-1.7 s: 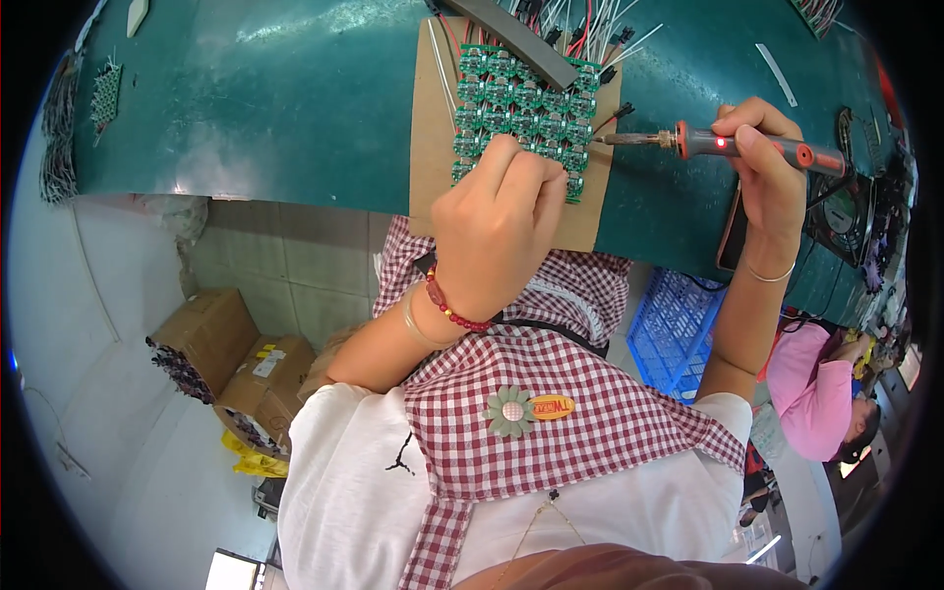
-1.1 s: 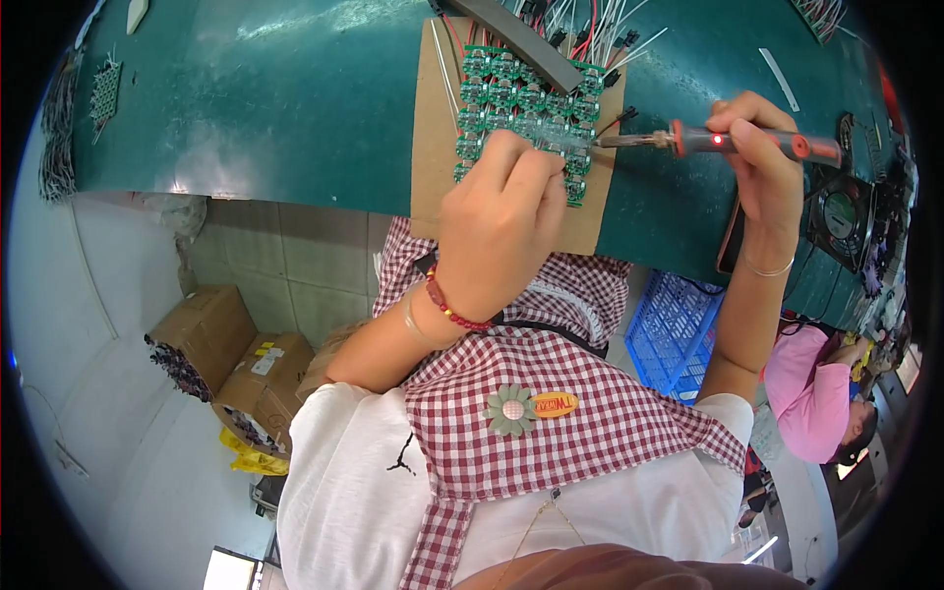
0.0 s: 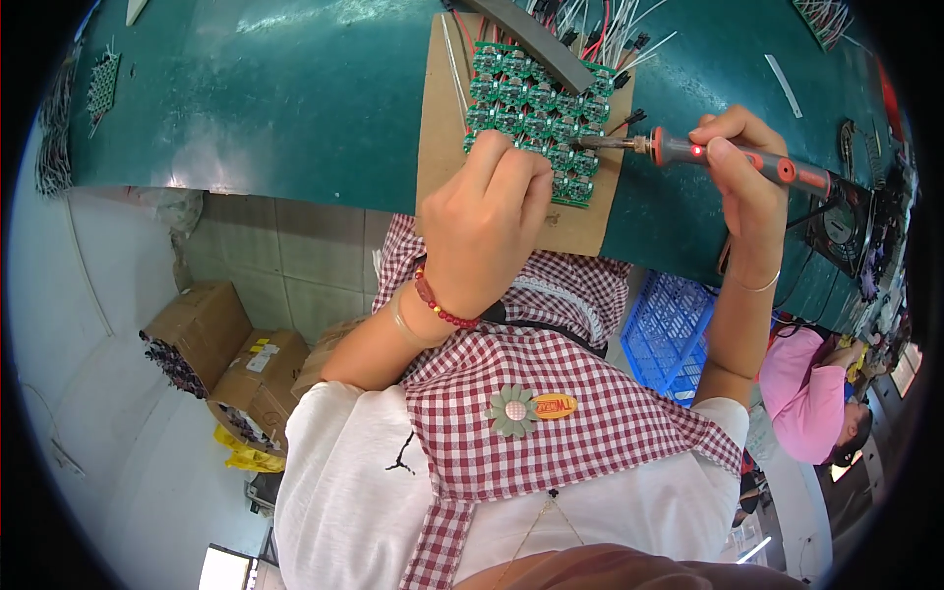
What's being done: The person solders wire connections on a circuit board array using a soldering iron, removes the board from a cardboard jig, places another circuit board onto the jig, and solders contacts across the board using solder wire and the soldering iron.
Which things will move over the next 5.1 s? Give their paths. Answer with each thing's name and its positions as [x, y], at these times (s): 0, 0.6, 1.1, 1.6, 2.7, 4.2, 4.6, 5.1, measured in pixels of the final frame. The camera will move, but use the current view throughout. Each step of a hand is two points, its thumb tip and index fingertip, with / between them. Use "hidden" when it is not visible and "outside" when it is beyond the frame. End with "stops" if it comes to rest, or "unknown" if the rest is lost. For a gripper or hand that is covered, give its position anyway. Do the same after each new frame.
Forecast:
red and gray soldering iron: [696, 153] [699, 139] [714, 127] [680, 123] [684, 132] [675, 135] [646, 130] [644, 123]
thin silver solder wire: [559, 155] [564, 153] [546, 151] [553, 142] [551, 140] [492, 141] [494, 136] [495, 133]
left hand: [530, 169]/[530, 172] [547, 171]/[540, 170] [525, 165]/[515, 163] [535, 153]/[526, 156] [532, 150]/[526, 151] [471, 155]/[462, 127] [476, 149]/[467, 125] [475, 146]/[469, 121]
right hand: [711, 139]/[697, 138] [718, 125]/[701, 124] [735, 113]/[718, 111] [696, 109]/[680, 110] [701, 120]/[687, 121] [694, 127]/[678, 123] [659, 125]/[644, 121] [660, 115]/[645, 112]

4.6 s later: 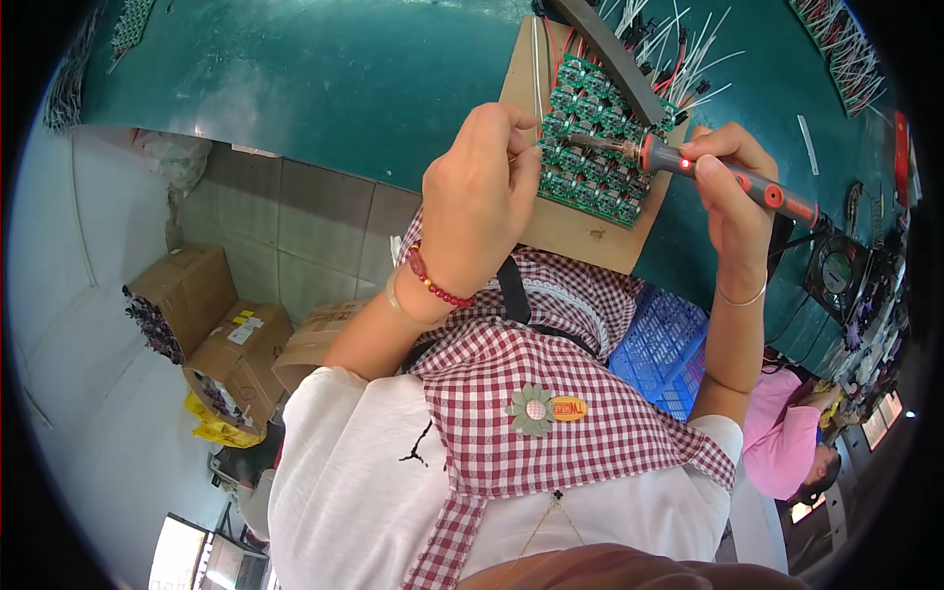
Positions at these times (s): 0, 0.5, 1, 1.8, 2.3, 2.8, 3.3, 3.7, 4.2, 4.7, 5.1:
red and gray soldering iron: [687, 164] [687, 157] [702, 155] [694, 213] [637, 240] [618, 240] [638, 245] [619, 235] [640, 251] [621, 239] [649, 252]
thin silver solder wire: [546, 143] [548, 140] [543, 138] [598, 238] [517, 152] [521, 148] [522, 152] [520, 151] [527, 155] [522, 148] [516, 149]
left hand: [524, 152]/[523, 127] [525, 149]/[526, 124] [517, 144]/[521, 116] [552, 230]/[542, 226] [481, 173]/[467, 181] [490, 167]/[474, 177] [486, 168]/[475, 179] [492, 167]/[479, 179] [501, 172]/[487, 182] [498, 165]/[482, 175] [495, 166]/[479, 176]
right hand: [701, 162]/[686, 156] [703, 153]/[688, 147] [723, 152]/[706, 146] [642, 253]/[677, 235] [628, 252]/[645, 227] [612, 252]/[626, 232] [629, 257]/[647, 236] [618, 251]/[632, 229] [637, 260]/[654, 241] [619, 249]/[633, 231] [638, 264]/[655, 244]

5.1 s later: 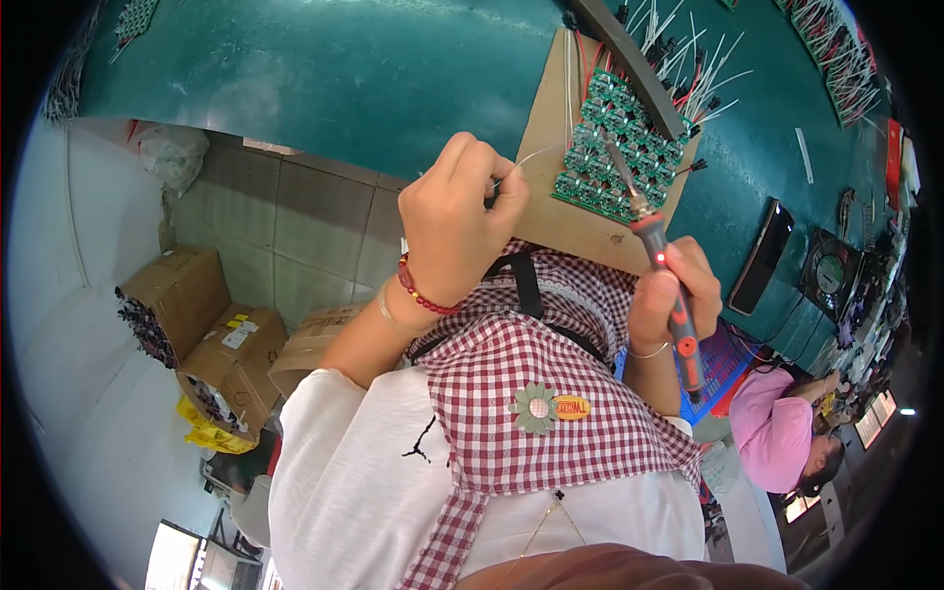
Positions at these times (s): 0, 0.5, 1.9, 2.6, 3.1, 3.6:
red and gray soldering iron: [659, 255] [652, 254] [682, 264] [676, 261] stops
thin silver solder wire: [533, 155] [554, 164] [581, 174] [594, 169] [612, 173] [619, 173]
left hand: [511, 171]/[497, 181] [534, 176]/[523, 184] [557, 179]/[548, 190] [575, 175]/[565, 183] [591, 179]/[583, 186] [597, 178]/[589, 185]
right hand: [649, 267]/[665, 248] [651, 261]/[664, 248] [689, 271]/[696, 256] [671, 268]/[683, 254] [685, 269]/[693, 255] [679, 275]/[687, 262]

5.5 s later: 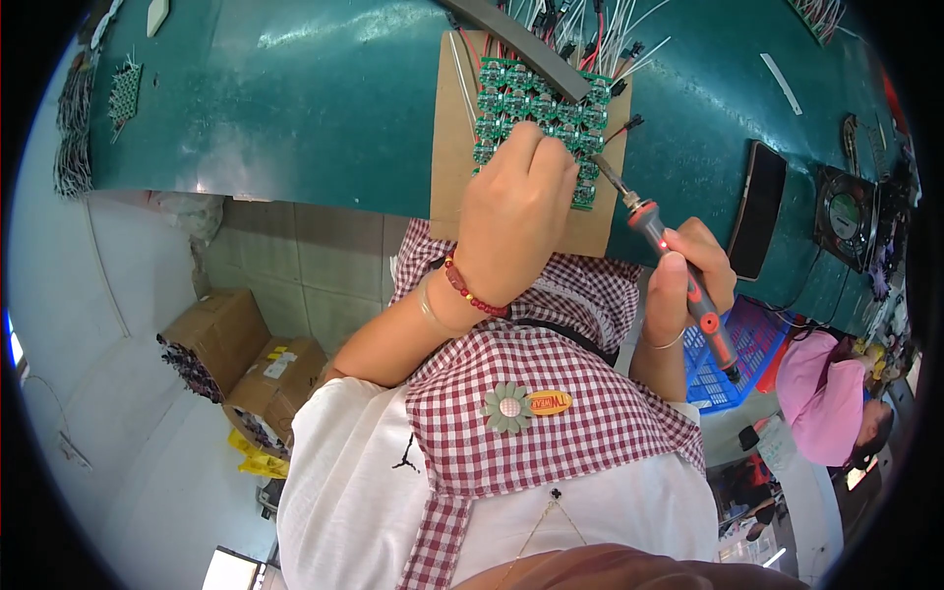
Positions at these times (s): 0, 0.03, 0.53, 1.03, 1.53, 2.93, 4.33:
red and gray soldering iron: [659, 240] [657, 239] [715, 240] [727, 163] [705, 141] [682, 123] [688, 126]
thin silver solder wire: [581, 156] [582, 155] [550, 158] [578, 144] [586, 141] [558, 136] [523, 132]
left hand: [568, 171]/[557, 170] [570, 170]/[558, 170] [527, 172]/[519, 162] [562, 154]/[551, 150] [567, 158]/[557, 154] [540, 151]/[531, 148] [507, 142]/[499, 139]
right hand: [667, 248]/[671, 234] [662, 245]/[666, 232] [731, 251]/[729, 228] [743, 156]/[734, 148] [717, 131]/[707, 127] [692, 109]/[684, 112] [701, 113]/[694, 114]

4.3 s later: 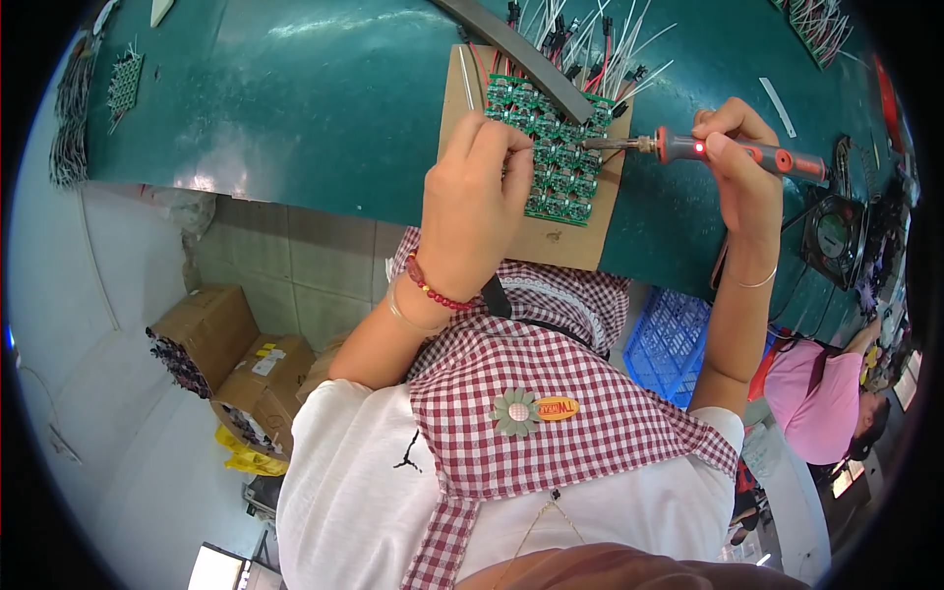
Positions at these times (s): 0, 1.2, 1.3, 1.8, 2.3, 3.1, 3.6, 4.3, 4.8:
red and gray soldering iron: [698, 149] [686, 135] [685, 135] [688, 128] [669, 127] [657, 116] [655, 119] [658, 120] [618, 185]
thin silver solder wire: [540, 145] [551, 139] [557, 138] [544, 137] [547, 135] [525, 130] [517, 129] [515, 123] [576, 232]
left hand: [523, 153]/[516, 150] [534, 148]/[528, 145] [537, 145]/[531, 144] [528, 146]/[519, 142] [527, 141]/[520, 141] [508, 134]/[496, 134] [500, 133]/[500, 123] [501, 133]/[492, 114] [563, 241]/[536, 183]
right hand: [712, 138]/[704, 137] [696, 127]/[690, 127] [695, 124]/[688, 127] [700, 120]/[691, 118] [679, 118]/[672, 118] [667, 107]/[659, 108] [661, 110]/[655, 109] [674, 109]/[665, 107] [581, 256]/[603, 199]

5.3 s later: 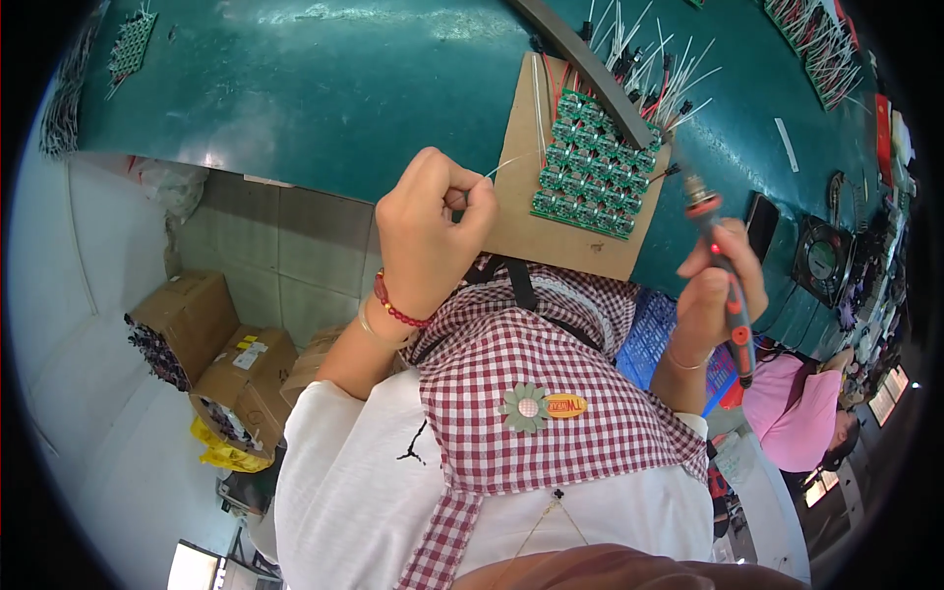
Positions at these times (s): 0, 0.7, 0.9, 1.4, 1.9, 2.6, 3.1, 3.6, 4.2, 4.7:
red and gray soldering iron: [714, 243] [635, 230] [640, 232] [630, 230] [650, 237] [635, 231] [626, 227] [648, 234] [657, 243] [626, 228]
thin silver solder wire: [503, 164] [518, 159] [516, 160] [522, 159] [541, 169] [516, 159] stops
left hand: [483, 189]/[473, 197] [489, 177]/[480, 188] [488, 180]/[479, 191] [497, 178]/[485, 187] [517, 180]/[509, 192] [498, 179]/[487, 188] [502, 176]/[492, 184] stops
right hand: [698, 274]/[709, 226] [624, 236]/[636, 217] [631, 239]/[645, 220] [629, 238]/[641, 219] [649, 240]/[659, 223] [625, 237]/[638, 219] [620, 231]/[633, 216] [646, 239]/[656, 220] [649, 252]/[664, 232] [621, 233]/[633, 214]

